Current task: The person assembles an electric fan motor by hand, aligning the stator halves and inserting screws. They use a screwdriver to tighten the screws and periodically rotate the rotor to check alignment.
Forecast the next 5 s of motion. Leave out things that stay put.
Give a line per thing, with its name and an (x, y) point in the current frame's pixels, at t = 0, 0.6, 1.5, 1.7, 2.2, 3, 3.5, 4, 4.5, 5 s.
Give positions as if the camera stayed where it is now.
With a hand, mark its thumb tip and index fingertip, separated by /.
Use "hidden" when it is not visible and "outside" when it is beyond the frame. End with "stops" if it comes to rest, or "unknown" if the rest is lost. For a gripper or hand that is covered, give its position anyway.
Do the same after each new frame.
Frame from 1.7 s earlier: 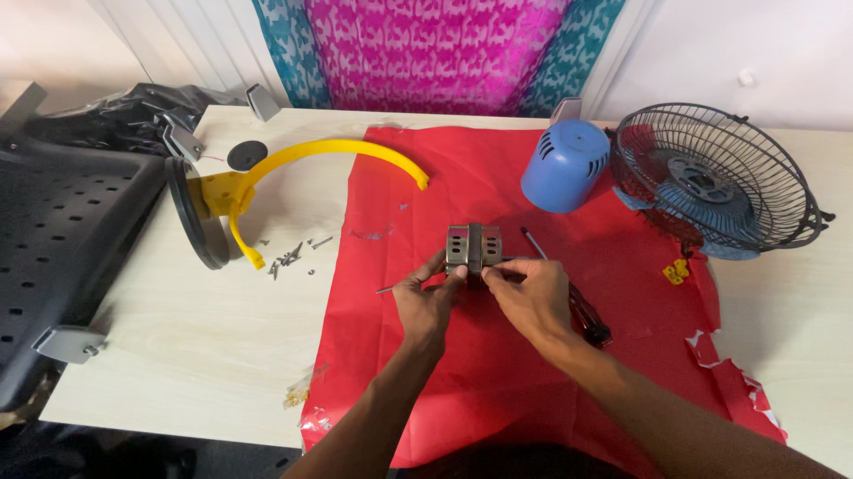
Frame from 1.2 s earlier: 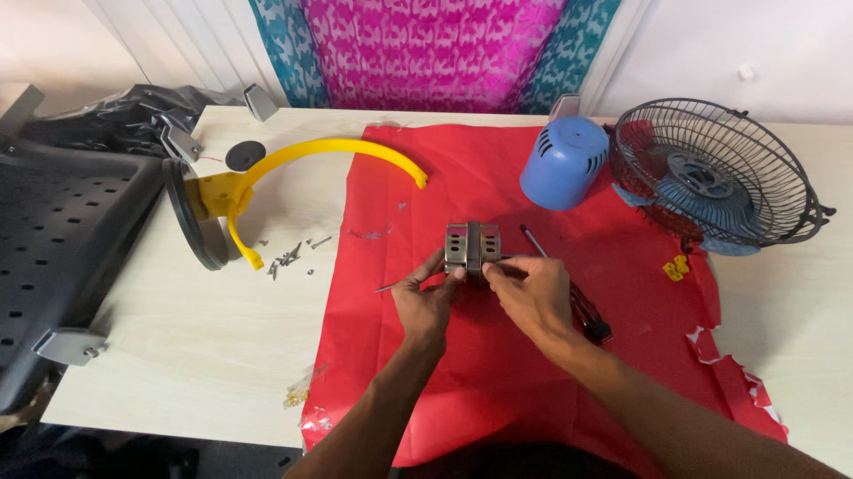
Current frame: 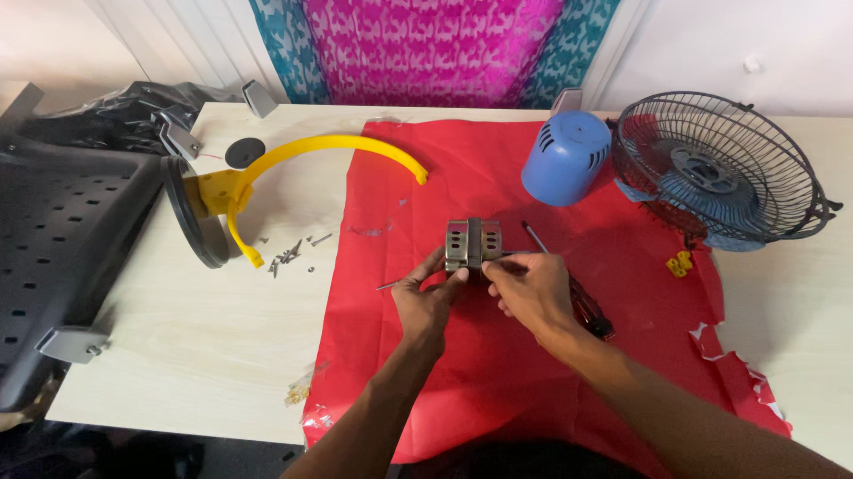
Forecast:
right hand: (488, 265)/(487, 271) (484, 264)/(482, 269) (484, 268)/(487, 263) (483, 265)/(485, 260) (484, 267)/(486, 265) (487, 269)/(493, 277) (486, 269)/(497, 248) stops

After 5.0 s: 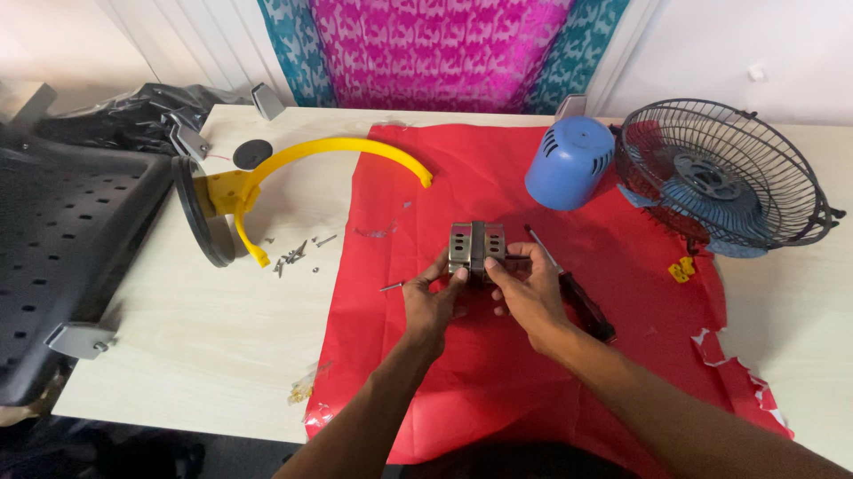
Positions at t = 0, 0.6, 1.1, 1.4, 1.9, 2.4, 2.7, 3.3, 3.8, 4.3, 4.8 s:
left hand: (465, 272)/(453, 249) (465, 268)/(455, 248) (462, 267)/(452, 250) (464, 269)/(451, 249) (461, 257)/(447, 247) (463, 268)/(453, 245) (460, 269)/(452, 247) (462, 270)/(452, 248) (453, 257)/(447, 251) (461, 267)/(448, 247) (454, 266)/(449, 248)

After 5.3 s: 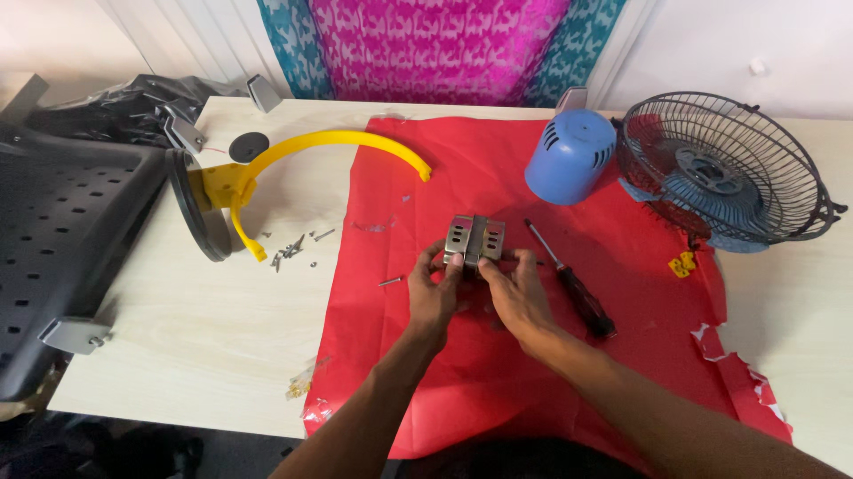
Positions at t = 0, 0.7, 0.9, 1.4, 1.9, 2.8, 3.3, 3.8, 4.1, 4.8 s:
left hand: (459, 257)/(448, 242) (450, 245)/(443, 243) (456, 251)/(451, 239) (457, 261)/(448, 239) (457, 252)/(451, 228) stops

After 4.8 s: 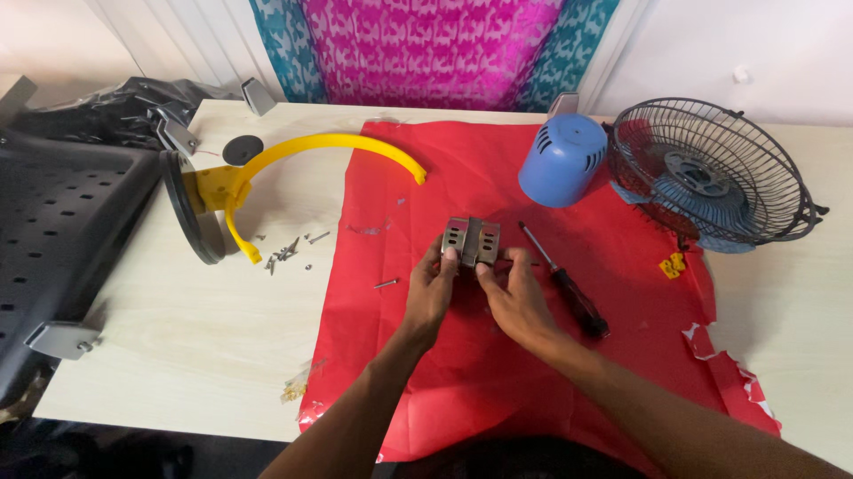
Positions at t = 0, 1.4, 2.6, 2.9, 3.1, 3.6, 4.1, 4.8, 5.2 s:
screwdriver with dark red handle: (562, 281) (562, 281) (562, 281) (562, 281) (562, 281) (562, 281) (562, 281) (554, 260) (563, 275)
left hand: (453, 250)/(454, 229) (463, 251)/(459, 222) (466, 240)/(465, 215) (466, 225)/(474, 215) (467, 228)/(474, 219) (468, 234)/(465, 212) (462, 260)/(448, 222) (462, 253)/(451, 240) (452, 245)/(449, 222)
right hand: (481, 269)/(497, 258) (493, 251)/(503, 248) (492, 236)/(493, 246) (488, 236)/(501, 239) (491, 236)/(506, 234) (493, 235)/(505, 240) (488, 250)/(501, 245) (554, 271)/(554, 247) (523, 253)/(518, 231)

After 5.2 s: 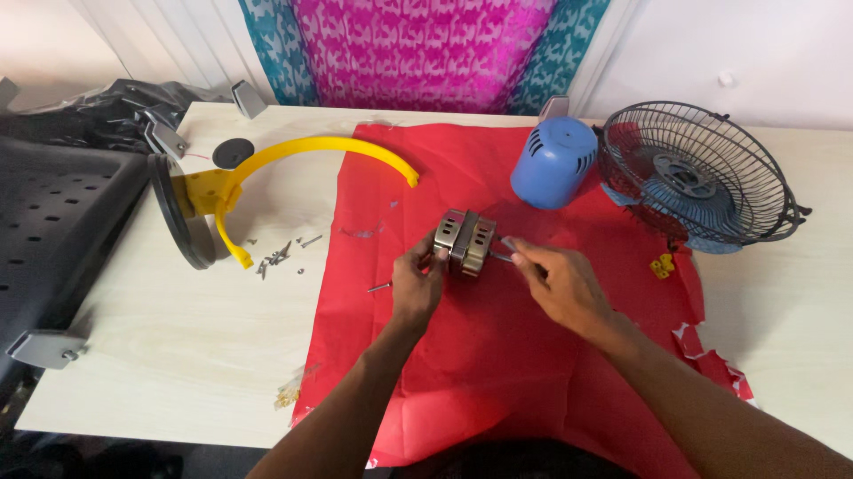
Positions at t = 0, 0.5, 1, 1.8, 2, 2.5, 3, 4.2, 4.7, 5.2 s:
screwdriver with dark red handle: (554, 279) (549, 290) (551, 290) (541, 315) (541, 316) (577, 303) (548, 314) (577, 311) (542, 319) (487, 272)
left hand: (444, 250)/(441, 227) (444, 243)/(447, 225) (443, 243)/(447, 225) (443, 245)/(446, 227) (444, 245)/(447, 227) (443, 241)/(449, 236) (447, 242)/(452, 229) (444, 242)/(452, 234) (446, 244)/(450, 232) (448, 244)/(444, 244)
right hand: (515, 258)/(509, 236) (493, 273)/(493, 272) (493, 273)/(496, 275) (485, 267)/(491, 291) (485, 267)/(482, 288) (481, 270)/(492, 266) (481, 265)/(487, 289) (478, 270)/(485, 278) (482, 265)/(481, 282) (478, 275)/(484, 282)

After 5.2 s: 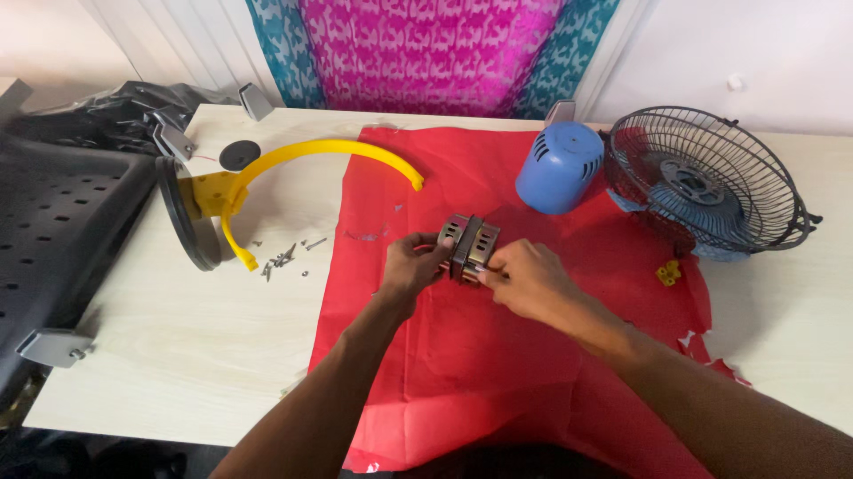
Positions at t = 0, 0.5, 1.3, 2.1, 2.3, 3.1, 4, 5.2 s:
screwdriver with dark red handle: (488, 271) (583, 303) (549, 333) (552, 313) (555, 313) (562, 292) (548, 300) (548, 300)
long silver screw: (379, 290) (379, 290) (379, 290) (379, 290) (379, 290) hidden (410, 250) (466, 243)
left hand: (449, 243)/(445, 243) (447, 242)/(452, 227) (442, 191)/(429, 214) (463, 237)/(468, 208) (465, 250)/(463, 211) (391, 287)/(380, 264) (404, 258)/(413, 247) (388, 233)/(387, 225)
right hand: (479, 275)/(485, 280) (479, 266)/(485, 271) (499, 245)/(487, 271) (497, 261)/(498, 241) (501, 265)/(498, 228) (551, 240)/(547, 229) (548, 233)/(545, 220) (470, 238)/(469, 235)

